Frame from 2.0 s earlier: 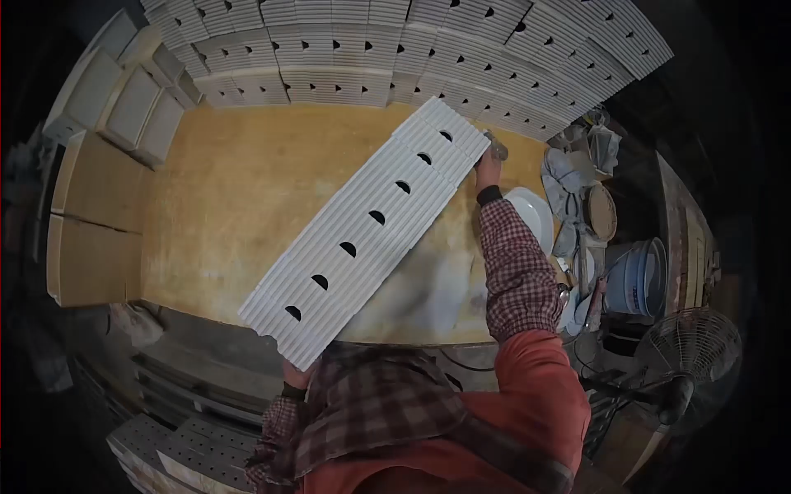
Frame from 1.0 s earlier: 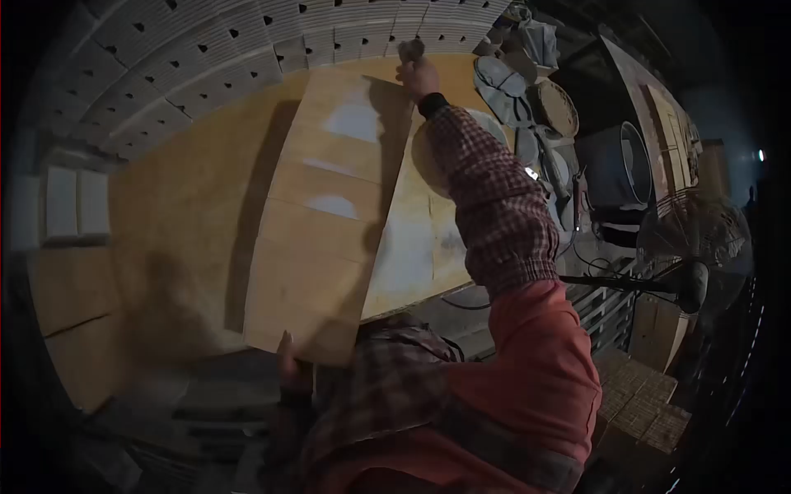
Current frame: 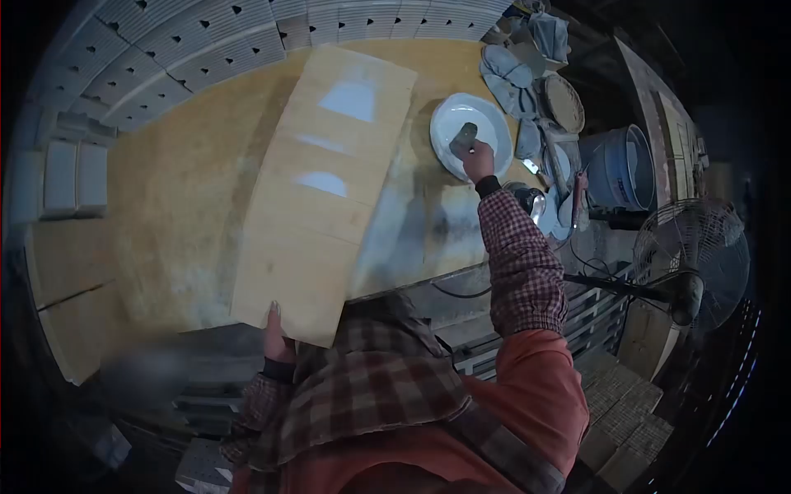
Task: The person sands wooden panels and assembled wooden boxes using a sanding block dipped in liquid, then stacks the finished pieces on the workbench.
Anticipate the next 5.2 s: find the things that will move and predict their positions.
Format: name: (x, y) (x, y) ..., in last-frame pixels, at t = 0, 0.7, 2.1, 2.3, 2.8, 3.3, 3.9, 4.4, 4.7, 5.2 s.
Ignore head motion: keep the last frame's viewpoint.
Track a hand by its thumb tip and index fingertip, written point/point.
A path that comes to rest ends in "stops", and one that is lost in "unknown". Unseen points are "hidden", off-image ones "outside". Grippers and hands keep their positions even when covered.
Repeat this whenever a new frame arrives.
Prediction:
long stack of wooden panels: (321, 191) (321, 191) (322, 216) (316, 220) (314, 226) (315, 228) (311, 231) (307, 238) (305, 242) (292, 251)
small gray sanding block: (463, 140) (473, 127) (419, 177) (414, 200) (396, 219) (405, 221) (374, 303) (376, 307) (376, 289) (369, 321)
left hand: (272, 306)/(282, 294) (266, 307)/(275, 295) (275, 325)/(279, 314) (271, 329)/(275, 316) (268, 329)/(278, 319) (274, 326)/(280, 317) (274, 324)/(282, 314) (274, 328)/(287, 321) (275, 329)/(285, 320) (277, 336)/(285, 323)
right hand: (458, 145)/(464, 146) (460, 130)/(457, 134) (422, 188)/(403, 172) (410, 206)/(392, 191) (401, 225)/(383, 203) (408, 223)/(391, 211) (377, 301)/(363, 283) (383, 304)/(365, 286) (379, 290)/(362, 275) (377, 319)/(357, 303)

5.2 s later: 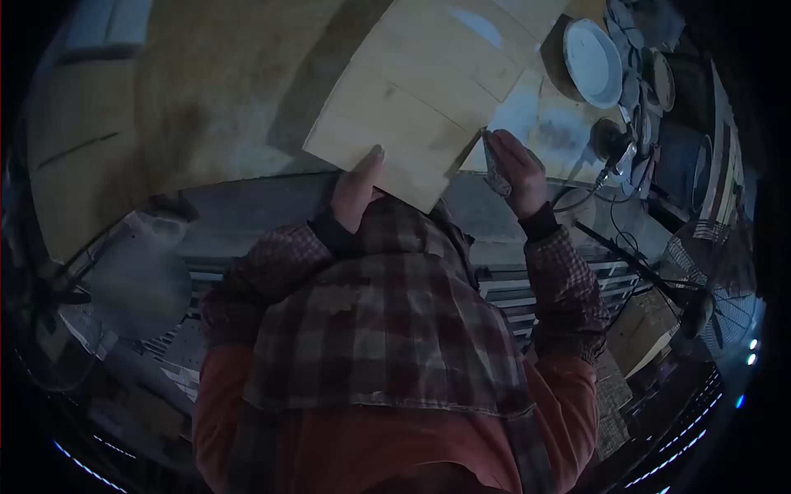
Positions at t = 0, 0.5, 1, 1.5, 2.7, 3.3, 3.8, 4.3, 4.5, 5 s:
long stack of wooden panels: (439, 56) (442, 50) (452, 52) (450, 54) (457, 50) (442, 49) (443, 49) (457, 54) stops
small gray sanding block: (496, 164) (500, 172) (457, 215) (460, 215) (464, 226) (593, 63) (589, 55) outside outside outside
left hand: (381, 151)/(386, 144) (384, 152)/(391, 150) (393, 151)/(399, 158) (391, 155)/(396, 158) (385, 156)/(395, 155) (333, 179)/(330, 172) (329, 162)/(323, 133) (335, 137)/(333, 108) (339, 131)/(338, 105) (339, 140)/(347, 105)
right hand: (501, 166)/(493, 138) (495, 175)/(486, 149) (468, 218)/(459, 188) (463, 213)/(459, 186) (467, 218)/(462, 191) (583, 61)/(583, 69) (579, 55)/(578, 62) outside outside outside

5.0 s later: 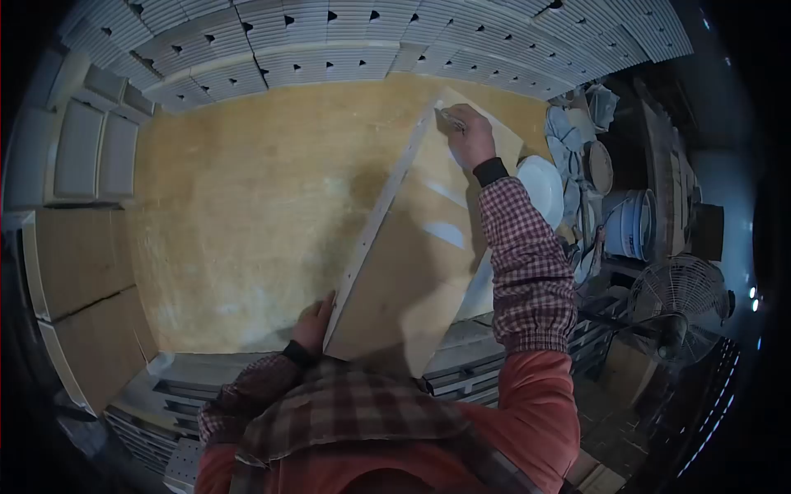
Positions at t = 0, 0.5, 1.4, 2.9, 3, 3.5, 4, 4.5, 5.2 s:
small gray sanding block: (450, 120) (457, 113) (428, 186) (423, 237) (420, 239) (406, 258) (384, 310) (386, 286) (338, 336)
left hand: (330, 322)/(332, 293) (330, 321)/(329, 290) (337, 321)/(330, 288) (348, 324)/(330, 282) (348, 325)/(331, 283) (350, 327)/(332, 283) (351, 330)/(332, 283) (352, 333)/(331, 284) (344, 328)/(330, 283)
right hand: (450, 122)/(447, 111) (452, 113)/(453, 112) (428, 192)/(422, 172) (409, 240)/(404, 234) (408, 242)/(403, 232) (403, 263)/(393, 247) (376, 311)/(370, 298) (380, 288)/(375, 274) (358, 336)/(346, 316)

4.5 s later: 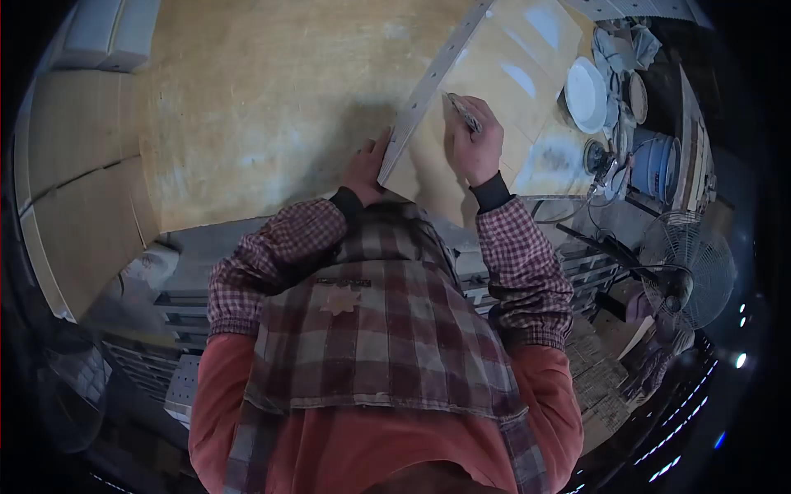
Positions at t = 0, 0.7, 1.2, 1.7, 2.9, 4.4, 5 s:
small gray sanding block: (465, 114) (398, 175) (419, 173) (442, 162) (422, 194) (406, 199) (496, 159)
left hand: (401, 188)/(385, 127) (391, 183)/(383, 127) (391, 182)/(385, 125) (388, 177)/(385, 126) (402, 158)/(397, 115) (395, 154)/(386, 122) (390, 154)/(368, 126)
right hand: (458, 116)/(455, 99) (420, 179)/(412, 148) (421, 181)/(413, 147) (433, 169)/(426, 142) (424, 193)/(419, 163) (420, 198)/(404, 177) (489, 161)/(480, 148)

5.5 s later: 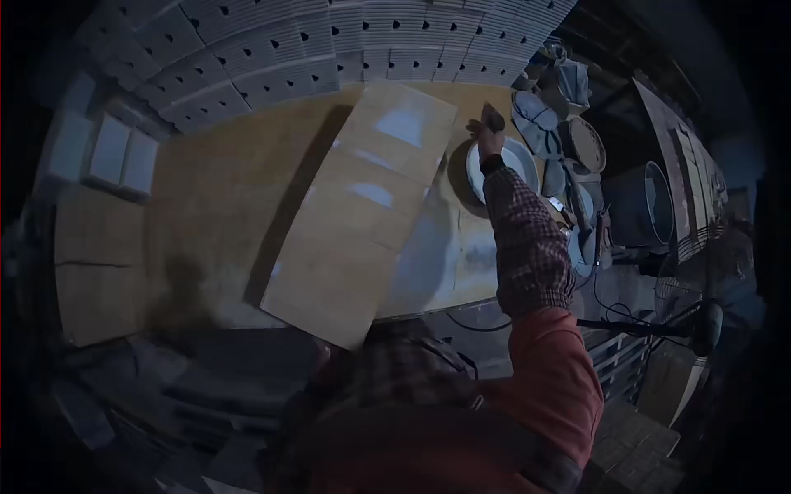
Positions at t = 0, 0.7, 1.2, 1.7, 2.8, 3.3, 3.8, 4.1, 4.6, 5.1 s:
long stack of wooden panels: (361, 207) (368, 213) (313, 200) (316, 198) (340, 207) (344, 204) (360, 203) stops
small gray sanding block: (492, 119) (456, 66) (417, 49) (443, 52) (425, 34) (461, 65) (518, 163) (500, 167) (488, 161) (492, 175)
left hand: (324, 348)/(327, 321) (271, 325)/(273, 306) (231, 290)/(245, 276) (257, 288)/(268, 282) (278, 301)/(285, 293) (265, 272)/(277, 268) (281, 280)/(280, 273) (269, 275)/(268, 271) stops
right hand: (483, 112)/(479, 109) (448, 69)/(449, 74) (403, 52)/(419, 61) (431, 53)/(437, 68) (409, 46)/(424, 48) (457, 67)/(453, 73) (514, 167)/(513, 176) (496, 174)/(499, 175) (484, 168)/(489, 173) (478, 177)/(476, 175)

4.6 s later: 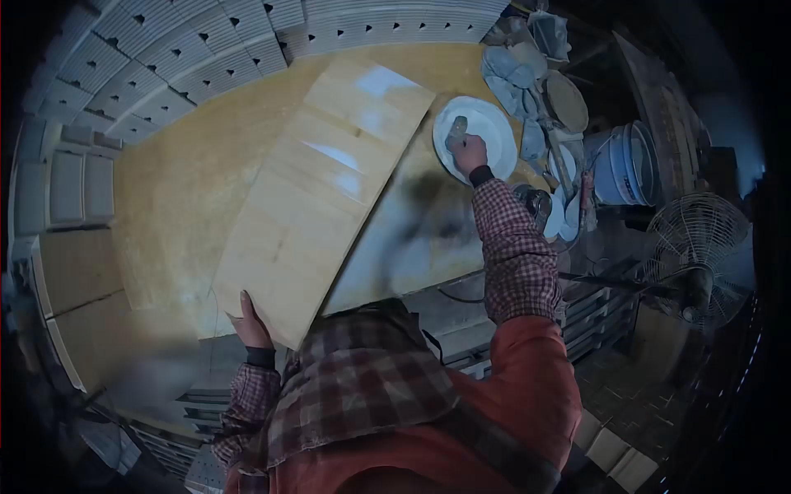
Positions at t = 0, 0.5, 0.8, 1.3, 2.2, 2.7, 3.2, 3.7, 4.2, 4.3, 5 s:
long stack of wooden panels: (321, 195) (319, 195) (319, 196) (323, 200) (318, 204) (320, 211) stops
small gray sanding block: (456, 132) (461, 157) (420, 186) (415, 178) (411, 185) (408, 202) (447, 126) (438, 134) (447, 132) (444, 156) (401, 212)
left hand: (241, 295)/(234, 288) (241, 293)/(237, 284) (244, 291)/(242, 280) (251, 293)/(253, 287) (249, 285)/(250, 276) (255, 291)/(253, 278) (256, 295)/(256, 287) (253, 292)/(250, 284) (253, 293)/(251, 284) (245, 299)/(254, 286) (262, 295)/(261, 285)
right hand: (452, 141)/(459, 145) (444, 160)/(442, 158) (417, 195)/(408, 178) (414, 186)/(404, 166) (410, 197)/(401, 181) (413, 210)/(400, 192) (442, 136)/(439, 122) (442, 139)/(431, 126) (439, 137)/(437, 137) (431, 161)/(426, 158) (407, 218)/(393, 197)

